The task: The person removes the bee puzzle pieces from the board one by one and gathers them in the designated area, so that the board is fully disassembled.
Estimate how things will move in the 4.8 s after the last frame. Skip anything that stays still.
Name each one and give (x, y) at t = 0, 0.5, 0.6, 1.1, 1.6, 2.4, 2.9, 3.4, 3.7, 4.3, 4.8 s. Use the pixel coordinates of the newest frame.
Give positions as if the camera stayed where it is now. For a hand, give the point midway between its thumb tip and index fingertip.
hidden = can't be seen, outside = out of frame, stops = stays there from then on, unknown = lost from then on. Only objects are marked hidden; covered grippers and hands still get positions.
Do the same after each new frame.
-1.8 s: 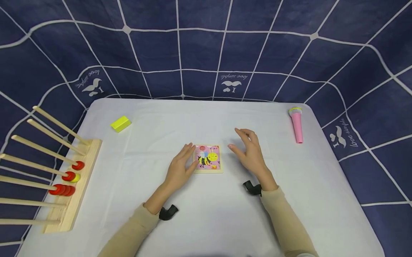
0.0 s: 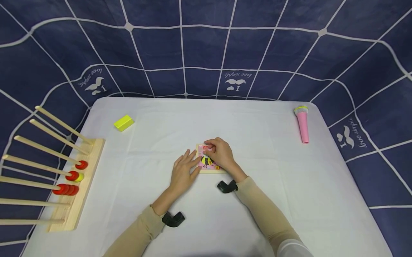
pink corner puzzle piece with red flower: (203, 149) (203, 149) (203, 149) (202, 148) (203, 148) (207, 144) (237, 138) stops
right hand: (202, 148) (201, 150) (201, 150) (201, 150) (201, 150) (209, 142) (238, 136) (237, 135) (217, 141) (209, 150) (209, 151)

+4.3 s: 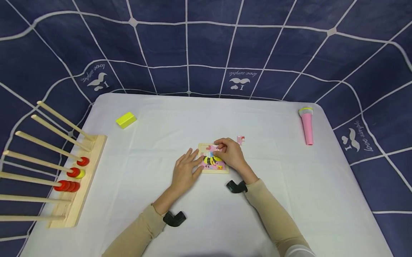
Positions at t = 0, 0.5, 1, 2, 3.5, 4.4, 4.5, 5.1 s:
pink edge puzzle piece with red patch: (212, 148) (213, 148) (214, 148) (224, 140) (248, 139) stops
right hand: (212, 149) (212, 150) (212, 150) (227, 139) (253, 137) (224, 145) (222, 146) (219, 150)

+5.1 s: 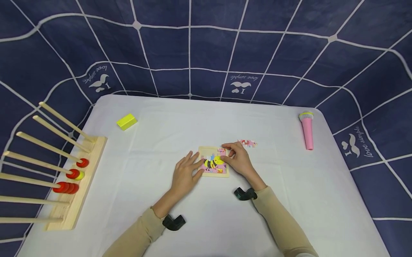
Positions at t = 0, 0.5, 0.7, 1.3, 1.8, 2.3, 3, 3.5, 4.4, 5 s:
pink corner puzzle piece with bee antennae: (221, 151) (223, 152) (223, 152) (224, 150) (259, 138) (263, 144) stops
right hand: (220, 152) (220, 153) (219, 154) (223, 150) (259, 137) (264, 142) (263, 143) (236, 145) (205, 159) (204, 161)

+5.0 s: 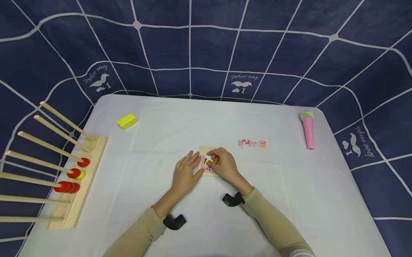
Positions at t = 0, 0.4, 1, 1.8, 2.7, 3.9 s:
pink puzzle piece with white bee wing: (206, 159) (206, 159) (207, 159) (218, 152) (244, 151) hidden
right hand: (205, 161) (205, 161) (205, 161) (218, 152) (245, 150) (235, 151)

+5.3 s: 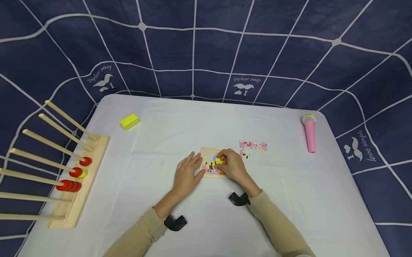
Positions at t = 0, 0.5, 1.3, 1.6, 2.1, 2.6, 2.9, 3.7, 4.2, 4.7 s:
puzzle piece with blue wing and bee stripes: (215, 161) (216, 160) (230, 151) (252, 151) (254, 154) stops
right hand: (214, 164) (214, 163) (231, 149) (254, 149) (258, 153) (257, 152) (257, 153) (235, 156) (223, 162) (224, 163)

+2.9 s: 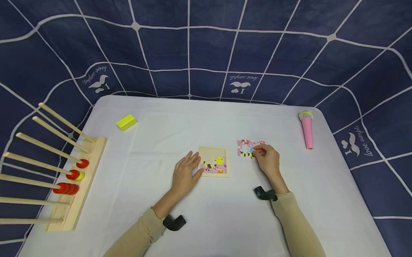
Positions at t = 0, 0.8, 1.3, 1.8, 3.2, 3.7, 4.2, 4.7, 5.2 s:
puzzle piece with yellow bee face: (221, 161) (221, 161) (221, 161) (223, 160) (262, 151) stops
right hand: (254, 151) (233, 155) (220, 161) (221, 162) (267, 149) (265, 151) (264, 151) (265, 150) (230, 153)

